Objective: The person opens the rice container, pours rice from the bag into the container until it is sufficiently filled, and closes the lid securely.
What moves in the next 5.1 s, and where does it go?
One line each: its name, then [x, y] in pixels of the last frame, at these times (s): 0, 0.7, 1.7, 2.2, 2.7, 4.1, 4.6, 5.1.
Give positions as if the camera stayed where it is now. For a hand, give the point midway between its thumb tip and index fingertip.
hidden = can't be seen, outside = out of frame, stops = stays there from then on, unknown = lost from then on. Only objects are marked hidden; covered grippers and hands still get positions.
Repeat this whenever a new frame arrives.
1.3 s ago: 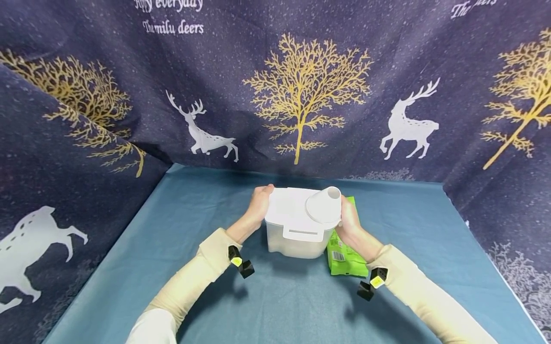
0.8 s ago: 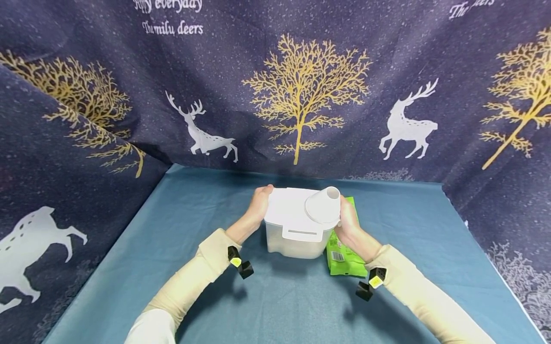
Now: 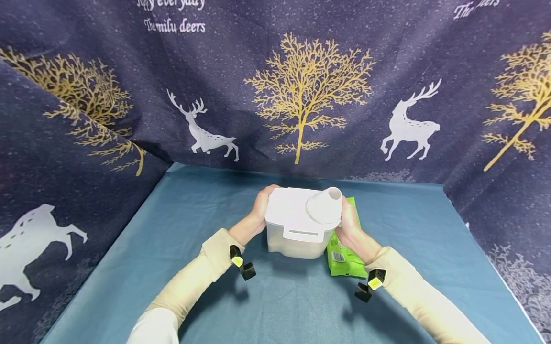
white rice container with spouted lid: [300, 223] [301, 223] [299, 223] [300, 226] [300, 232] [307, 243] stops
left hand: [279, 189] [278, 191] [272, 192] [274, 204] [279, 212] [290, 261] [291, 258] [275, 255]
right hand: [335, 198] [335, 204] [330, 202] [330, 202] [331, 201] [321, 208] [319, 206] [324, 209]

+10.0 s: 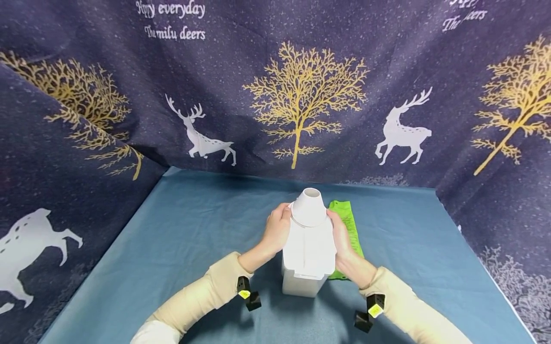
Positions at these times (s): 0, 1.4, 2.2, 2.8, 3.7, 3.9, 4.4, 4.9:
white rice container with spouted lid: [307, 246] [308, 244] [308, 244] [308, 244] [308, 244] [307, 244] [308, 242] [307, 233]
left hand: [290, 206] [292, 207] [294, 207] [293, 207] [284, 219] [284, 219] [284, 217] [286, 210]
right hand: [318, 214] [319, 213] [319, 213] [319, 213] [322, 226] [322, 226] [320, 223] [320, 217]

